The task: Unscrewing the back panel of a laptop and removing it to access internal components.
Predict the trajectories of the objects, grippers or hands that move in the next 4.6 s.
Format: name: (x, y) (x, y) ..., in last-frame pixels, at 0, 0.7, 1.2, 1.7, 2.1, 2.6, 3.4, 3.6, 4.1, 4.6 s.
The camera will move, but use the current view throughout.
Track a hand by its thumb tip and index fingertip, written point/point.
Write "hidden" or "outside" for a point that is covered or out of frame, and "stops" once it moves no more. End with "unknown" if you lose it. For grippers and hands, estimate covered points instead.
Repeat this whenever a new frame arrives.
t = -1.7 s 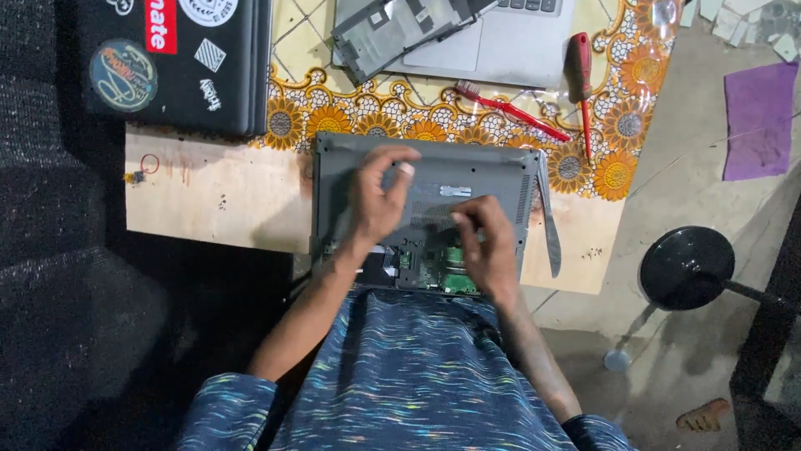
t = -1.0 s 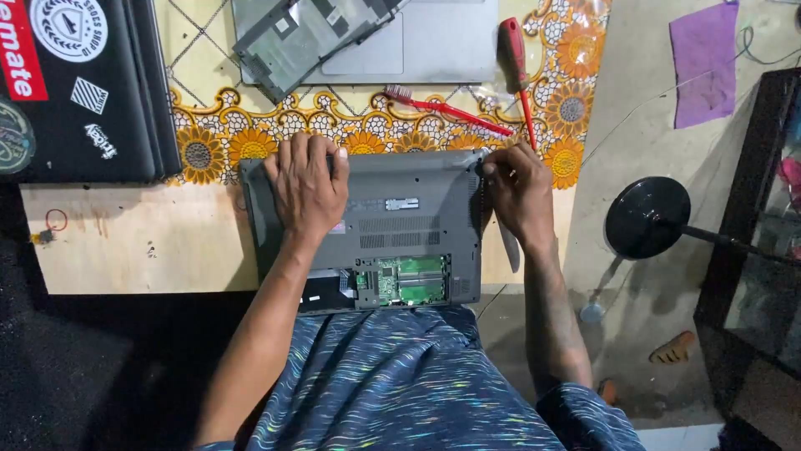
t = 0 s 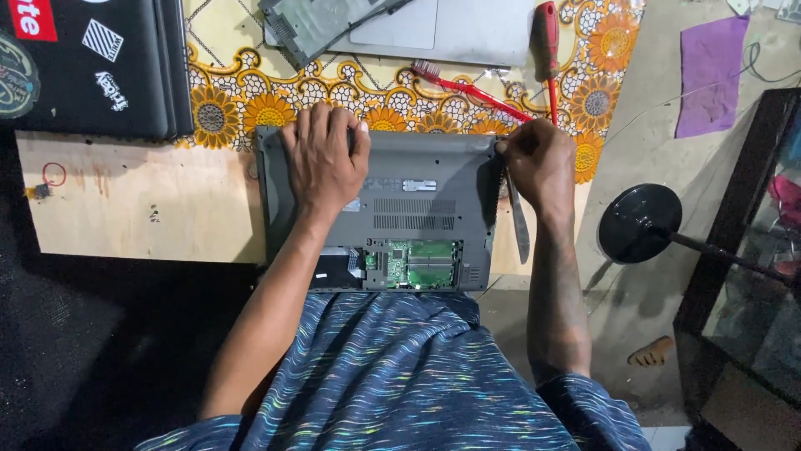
red and brown screwdriver: (551, 71) (551, 71) (551, 71) (578, 68) (587, 125) (570, 123) (551, 139) (569, 137) (547, 147) (561, 181)
left hand: (361, 122)/(350, 131) (361, 123)/(352, 131) (361, 123)/(350, 132) (361, 123)/(350, 131) (361, 124)/(352, 130) (361, 125)/(351, 131) (363, 125)/(355, 127) (427, 136)/(427, 131) (508, 149)/(501, 146) (506, 150)/(507, 144)
right hand: (501, 144)/(507, 140) (499, 147)/(503, 142) (533, 117)/(542, 117) (561, 83)/(564, 90) (546, 127)/(546, 126) (540, 130)/(535, 131) (519, 135)/(530, 141) (526, 132)/(538, 142) (513, 138)/(536, 150) (593, 194)/(619, 185)

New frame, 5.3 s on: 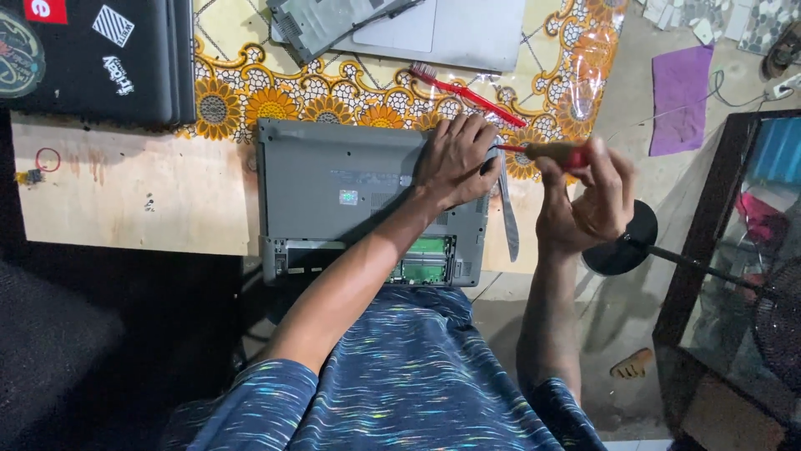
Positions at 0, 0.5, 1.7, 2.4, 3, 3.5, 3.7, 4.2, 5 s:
red and brown screwdriver: (541, 152) (543, 149) (529, 148) (524, 158) stops
right hand: (544, 163)/(602, 142) (584, 166)/(600, 160) (563, 155)/(577, 164) (566, 169)/(580, 169) (562, 168)/(574, 178) (557, 156)/(574, 180) (552, 161)/(572, 180) (564, 162)/(577, 173) (562, 160)/(578, 175)

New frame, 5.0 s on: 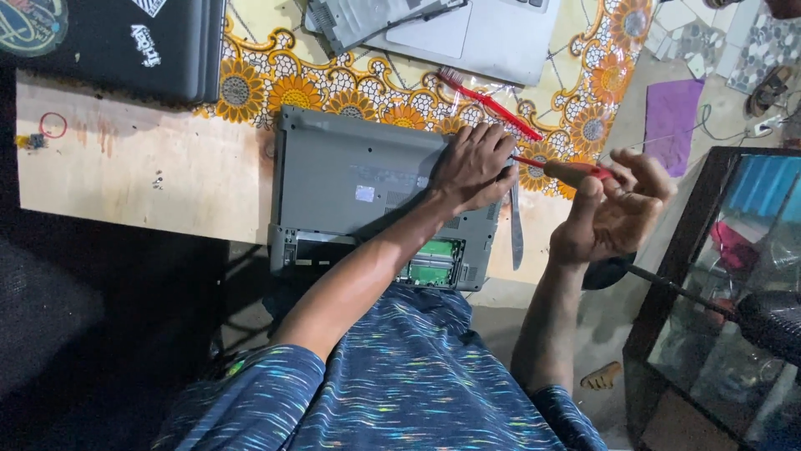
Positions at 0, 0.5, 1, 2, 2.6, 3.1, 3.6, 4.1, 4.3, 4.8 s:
right hand: (592, 175)/(607, 191) (585, 167)/(604, 191) (594, 168)/(603, 192) (582, 171)/(600, 187) (583, 184)/(604, 178) (581, 176)/(601, 175) (576, 164)/(601, 176) (591, 177)/(610, 187) (587, 177)/(608, 193) (582, 164)/(604, 175)

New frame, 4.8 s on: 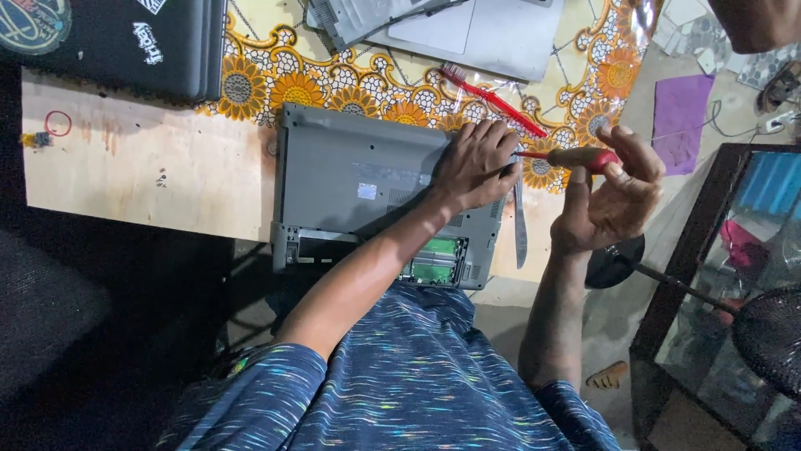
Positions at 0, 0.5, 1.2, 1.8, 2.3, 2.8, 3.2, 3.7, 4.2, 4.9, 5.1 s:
red and brown screwdriver: (563, 158) (551, 158) (555, 161) (614, 207) (573, 105) (569, 103) (573, 95) stops
left hand: (518, 162)/(513, 141) (517, 160)/(513, 141) (519, 162)/(515, 145) (417, 226)/(430, 194) (389, 228)/(400, 203) (386, 231)/(394, 211) (155, 211)/(125, 197) (103, 186)/(63, 181) (113, 183)/(69, 179) stops
right hand: (587, 162)/(609, 173) (568, 161)/(590, 171) (569, 160)/(593, 174) (636, 227)/(659, 224) (558, 130)/(577, 129) (563, 142)/(572, 135) (587, 202)/(593, 203) (581, 201)/(573, 215) stops

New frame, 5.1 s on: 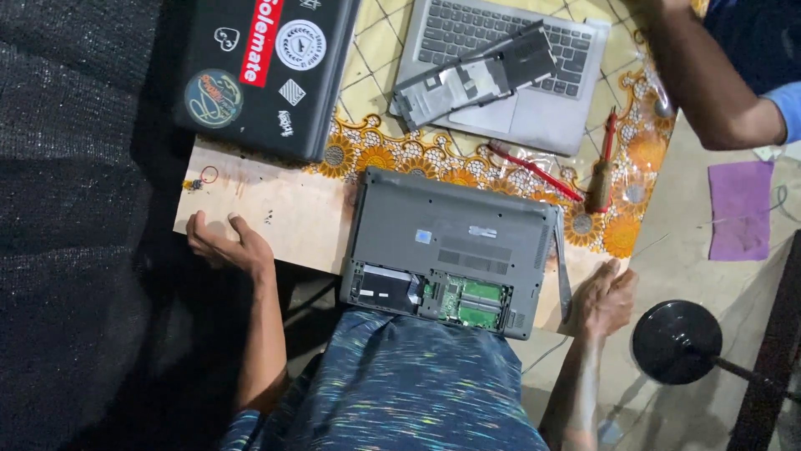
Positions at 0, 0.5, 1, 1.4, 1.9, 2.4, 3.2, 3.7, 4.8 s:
long black laptop access cover: (476, 76) (476, 76) (495, 85) (471, 105) (471, 105) (471, 105) (471, 105) (471, 105) hidden
translucent hard drive caddy: hidden hidden hidden (446, 175) (401, 275) (389, 290) stops
left hand: (233, 217)/(206, 212) (437, 135)/(440, 116) (466, 107)/(466, 108) (433, 172)/(440, 172) (384, 253)/(390, 255) (378, 272)/(379, 262) (361, 307)/(363, 299) (360, 307)/(360, 305) (358, 303)/(355, 299)
right hand: (619, 263)/(614, 278) (618, 262)/(613, 277) (626, 269)/(635, 271) (600, 269)/(626, 266) (419, 278)/(427, 239) (411, 285)/(410, 281) (417, 284)/(417, 283) (413, 282)/(415, 280) (398, 272)/(402, 270)

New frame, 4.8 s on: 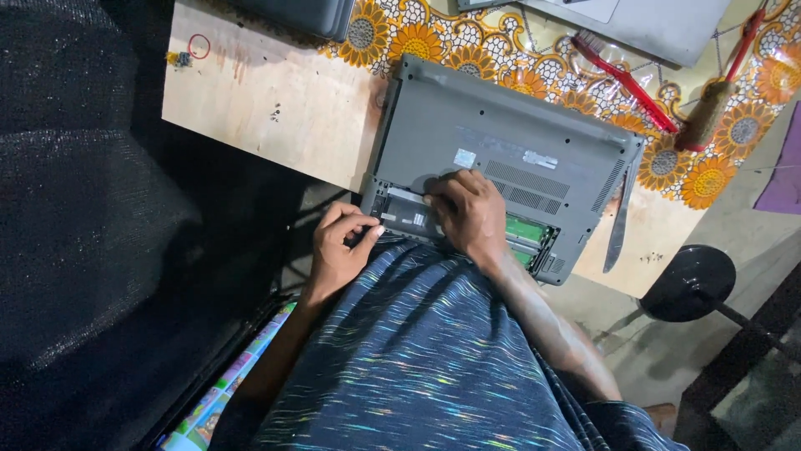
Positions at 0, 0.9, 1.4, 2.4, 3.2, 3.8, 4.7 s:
translucent hard drive caddy: (413, 214) (413, 215) (415, 213) (409, 213) (417, 217) (415, 218) (393, 243)
left hand: (380, 228)/(376, 223) (378, 231)/(376, 225) (380, 227)/(383, 226) (376, 232)/(376, 222) (381, 227)/(381, 224) (380, 228)/(380, 229) (400, 196)/(404, 183)
right hand: (430, 198)/(434, 196) (424, 247)/(426, 238) (420, 245)/(425, 240) (416, 245)/(425, 242) (442, 255)/(449, 243) (444, 256)/(449, 244) (421, 238)/(426, 186)

